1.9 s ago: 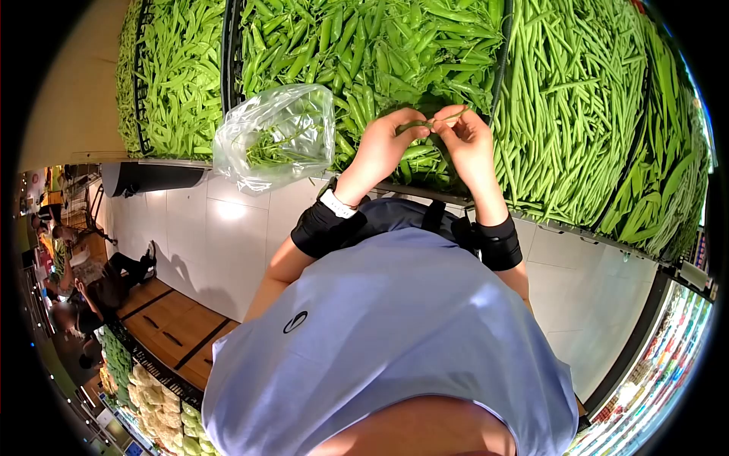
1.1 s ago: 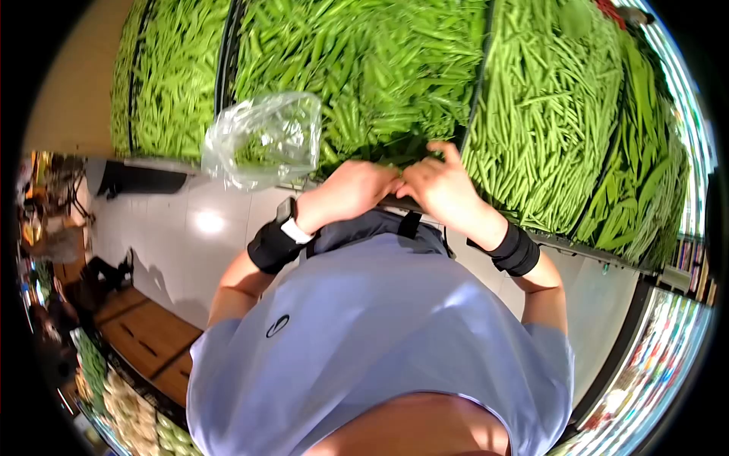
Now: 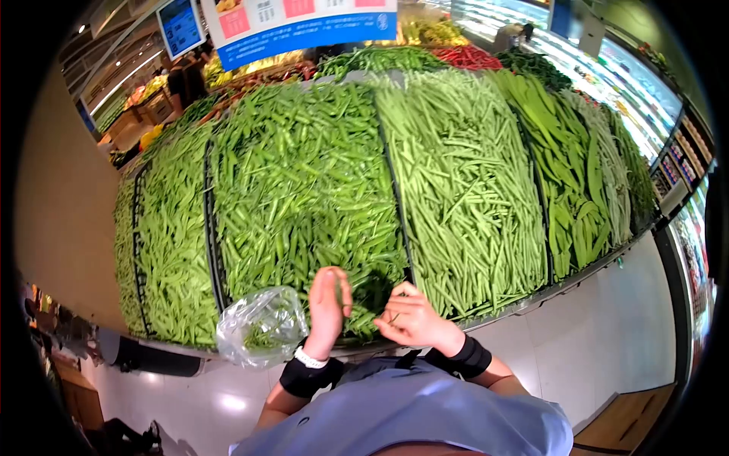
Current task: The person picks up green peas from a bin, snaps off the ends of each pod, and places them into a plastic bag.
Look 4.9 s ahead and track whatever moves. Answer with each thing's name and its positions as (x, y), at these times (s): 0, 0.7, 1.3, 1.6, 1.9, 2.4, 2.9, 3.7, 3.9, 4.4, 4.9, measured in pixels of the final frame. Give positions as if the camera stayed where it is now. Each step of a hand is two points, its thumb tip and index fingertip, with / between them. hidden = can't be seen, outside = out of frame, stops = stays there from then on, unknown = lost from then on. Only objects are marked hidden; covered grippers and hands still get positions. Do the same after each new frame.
handful of green pea pods: hidden (229, 295) (256, 307) (271, 313) (287, 318) hidden hidden (352, 366) (312, 369) (215, 331) (223, 316)
green pea pod: hidden hidden hidden hidden hidden (400, 307) (401, 323) hidden hidden hidden hidden
left hand: (328, 271)/(344, 275) (217, 281)/(222, 284) (197, 303)/(207, 310) (241, 308)/(249, 312) (300, 318)/(303, 322) (389, 319)/(387, 297) (408, 329)/(401, 319) (362, 375)/(355, 376) (325, 375)/(320, 380) (197, 300)/(203, 307) (210, 284)/(215, 290)
right hand: (377, 320)/(391, 325) (326, 320)/(325, 311) (344, 290)/(343, 276) (392, 314)/(392, 299) (403, 314)/(407, 308) (415, 307)/(415, 310) (414, 313)/(415, 314) (376, 372)/(366, 370) (364, 370)/(358, 366) (277, 284)/(269, 275) (290, 214)/(288, 210)

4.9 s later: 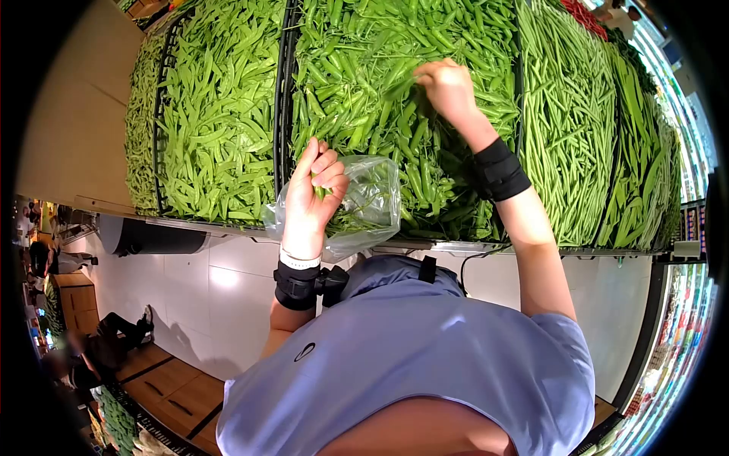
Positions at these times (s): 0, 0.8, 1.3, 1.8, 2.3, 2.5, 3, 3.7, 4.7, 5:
handful of green pea pods: (320, 188) (356, 151) (402, 175) (386, 189) (400, 209) (401, 223) (404, 263) (372, 268) (360, 262) (364, 278)
green pea pod with stem: hidden (502, 84) (485, 147) (459, 169) (455, 211) hidden hidden hidden hidden (412, 288)
left hand: (307, 140)/(315, 149) (390, 144)/(394, 138) (432, 178)/(432, 186) (415, 195)/(414, 200) (418, 216)/(415, 215) (419, 224)/(413, 221) (416, 283)/(408, 279) (363, 270)/(358, 277) (383, 267)/(381, 274) (378, 297)/(377, 295)
right hand: (420, 78)/(417, 73) (470, 82)/(460, 80) (462, 144)/(449, 142) (438, 179)/(439, 175) (433, 220)/(433, 218) (430, 232)/(421, 220) (437, 275)/(439, 276) (454, 242)/(448, 245) (392, 262)/(398, 256) (391, 296)/(390, 293)

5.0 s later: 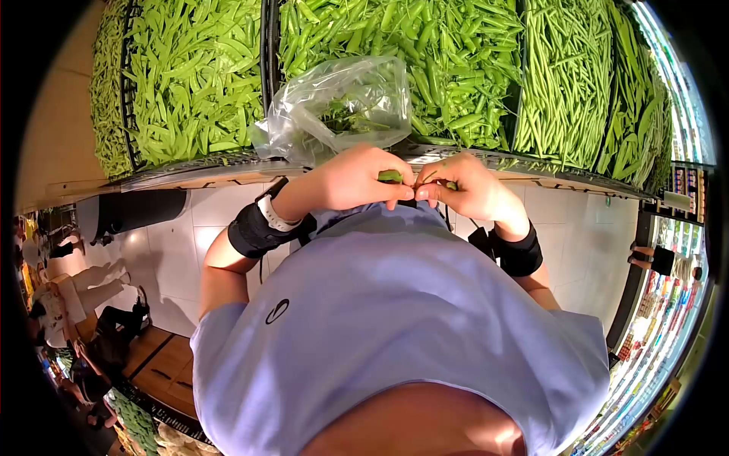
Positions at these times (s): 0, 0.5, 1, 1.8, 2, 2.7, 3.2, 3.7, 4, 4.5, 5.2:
handful of green pea pods: (390, 176) (371, 168) (272, 115) (354, 90) (428, 90) (457, 83) (468, 99) (392, 128) (362, 145) (354, 129) (371, 149)
green pea pod with stem: (447, 184) (478, 157) (516, 124) (432, 97) hidden hidden hidden hidden hidden hidden hidden
left hand: (410, 195)/(406, 196) (402, 186)/(401, 189) (288, 79)/(297, 93) (375, 63)/(384, 65) (448, 97)/(445, 90) (477, 77)/(468, 88) (491, 102)/(483, 95) (417, 120)/(413, 128) (389, 149)/(388, 154) (379, 140)/(372, 147) (394, 168)/(384, 177)
right hand: (423, 195)/(421, 192) (413, 196)/(430, 194) (475, 97)/(476, 103) (445, 45)/(398, 48) (478, 44)/(433, 37) (532, 108)/(530, 108) (501, 110)/(500, 100) (436, 114)/(430, 111) (407, 136)/(397, 140) (404, 142)/(394, 144) (405, 163)/(401, 166)

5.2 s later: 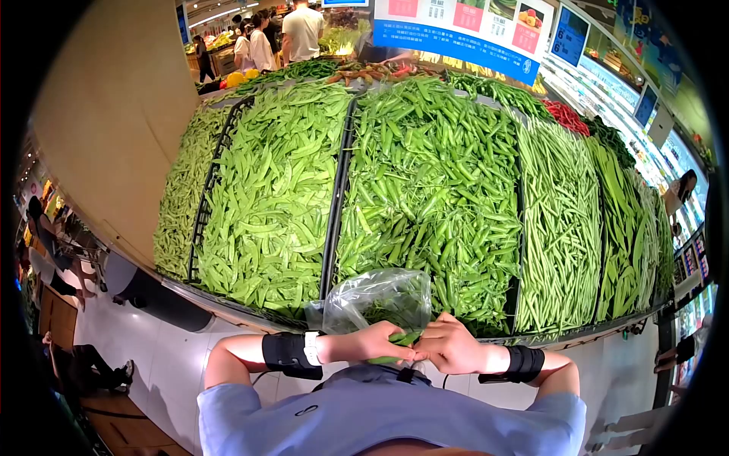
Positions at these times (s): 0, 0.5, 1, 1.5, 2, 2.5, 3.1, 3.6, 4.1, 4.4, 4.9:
handful of green pea pods: (401, 343) (409, 367) (400, 329) (385, 326) (330, 302) (309, 311) (372, 280) (447, 294) (369, 298) (392, 303) (373, 292)
thin pea stem: hidden hidden hidden hidden hidden hidden hidden (517, 301) (431, 290) (420, 289) hidden
left hand: (414, 356)/(407, 361) (402, 374)/(416, 365) (409, 338)/(407, 326) (408, 307)/(409, 323) (324, 274)/(332, 281) (297, 277)/(305, 277) (378, 262)/(385, 269) (463, 305)/(457, 304) (391, 303)/(385, 296) (406, 308)/(398, 302) (389, 294)/(386, 295)
right hand: (422, 353)/(419, 355) (419, 365)/(419, 364) (431, 334)/(428, 334) (423, 336)/(424, 334) (438, 313)/(433, 298) (492, 310)/(495, 302) (484, 315)/(484, 312) (538, 303)/(530, 302) (449, 276)/(439, 282) (441, 277)/(429, 282) (435, 280)/(426, 281)

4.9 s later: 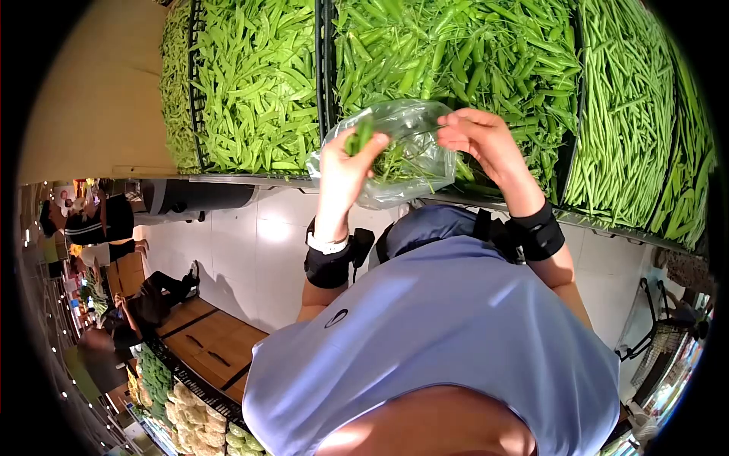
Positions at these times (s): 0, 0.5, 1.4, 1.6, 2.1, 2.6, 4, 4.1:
handful of green pea pods: (361, 138) (412, 147) (510, 131) (517, 144) (517, 145) (513, 147) (536, 198) (535, 190)
left hand: (383, 139)/(381, 140) (411, 113)/(412, 127) (529, 142)/(520, 139) (528, 154)/(519, 147) (526, 160)/(513, 148) (531, 154)/(523, 140) (550, 203)/(545, 203) (547, 196)/(542, 196)
right hand: (452, 119)/(440, 120) (560, 143)/(562, 134) (563, 145)/(563, 142) (560, 157)/(559, 149) (541, 155)/(538, 148) (578, 128)/(579, 129) (567, 195)/(561, 196) (563, 190)/(559, 190)

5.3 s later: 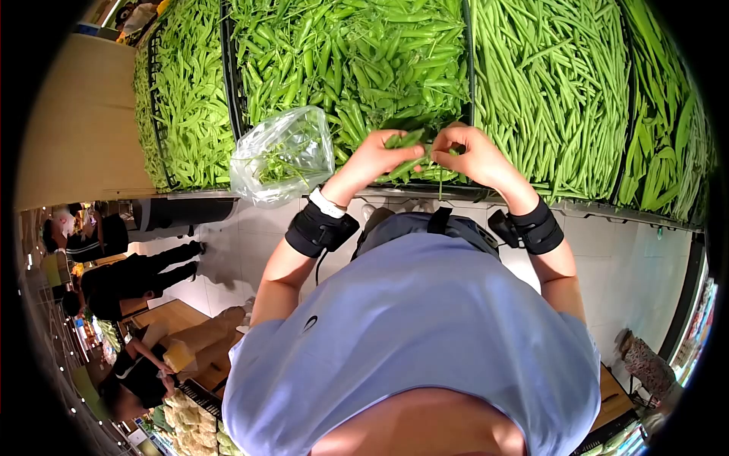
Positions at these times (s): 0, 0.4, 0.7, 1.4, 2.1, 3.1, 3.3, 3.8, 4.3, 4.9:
handful of green pea pods: (406, 152) (410, 154) (408, 138) (416, 121) (427, 155) (240, 151) (225, 194) (260, 206) hidden hidden
left hand: (420, 150)/(421, 154) (426, 154)/(427, 151) (419, 134)/(419, 134) (432, 121)/(432, 122) (444, 163)/(445, 161) (212, 137)/(228, 127) (196, 186)/(205, 180) (236, 177)/(244, 180) outside unknown
right hand: (436, 158)/(438, 156) (432, 160)/(436, 152) (431, 138)/(437, 137) (443, 125)/(453, 127) (452, 158)/(456, 158) (428, 89)/(416, 78) (313, 133)/(294, 131) (408, 85)/(398, 75) outside unknown

